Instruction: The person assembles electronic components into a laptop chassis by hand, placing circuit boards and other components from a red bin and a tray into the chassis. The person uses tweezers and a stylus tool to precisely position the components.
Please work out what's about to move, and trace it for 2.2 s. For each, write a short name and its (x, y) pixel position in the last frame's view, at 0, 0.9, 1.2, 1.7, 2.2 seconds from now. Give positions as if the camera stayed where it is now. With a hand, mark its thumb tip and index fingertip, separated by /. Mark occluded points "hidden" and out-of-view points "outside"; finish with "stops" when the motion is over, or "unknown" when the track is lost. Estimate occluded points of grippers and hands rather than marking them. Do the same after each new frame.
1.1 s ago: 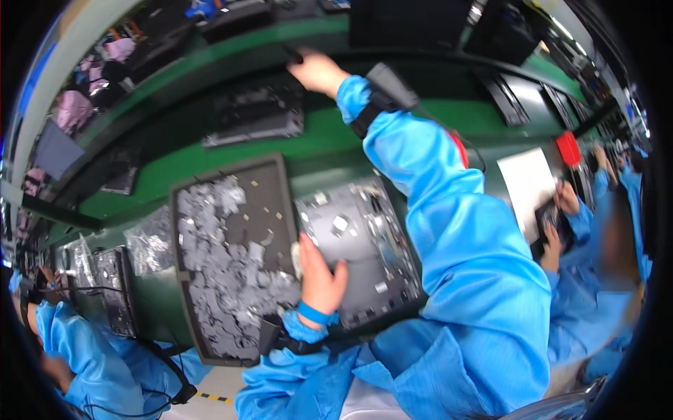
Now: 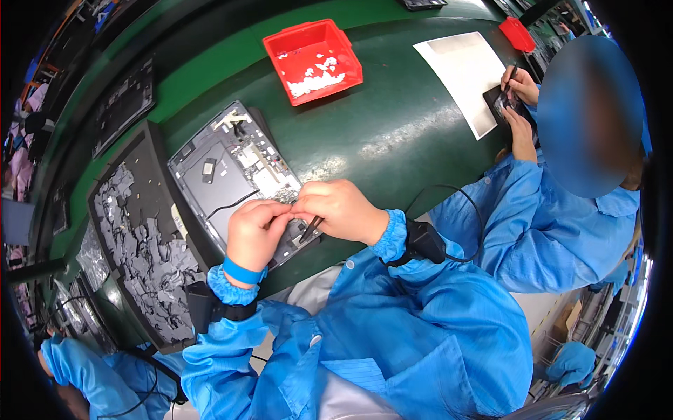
black tweezers: (311, 227) (268, 235) (267, 232) (251, 62) hidden
left hand: (285, 216)/(285, 209) (252, 212)/(252, 210) (247, 211)/(246, 205) (274, 213)/(270, 211) (284, 212)/(283, 207)
right hand: (300, 218)/(301, 213) (282, 221)/(288, 219) (285, 210)/(289, 209) (278, 72)/(278, 67) (336, 113)/(339, 124)

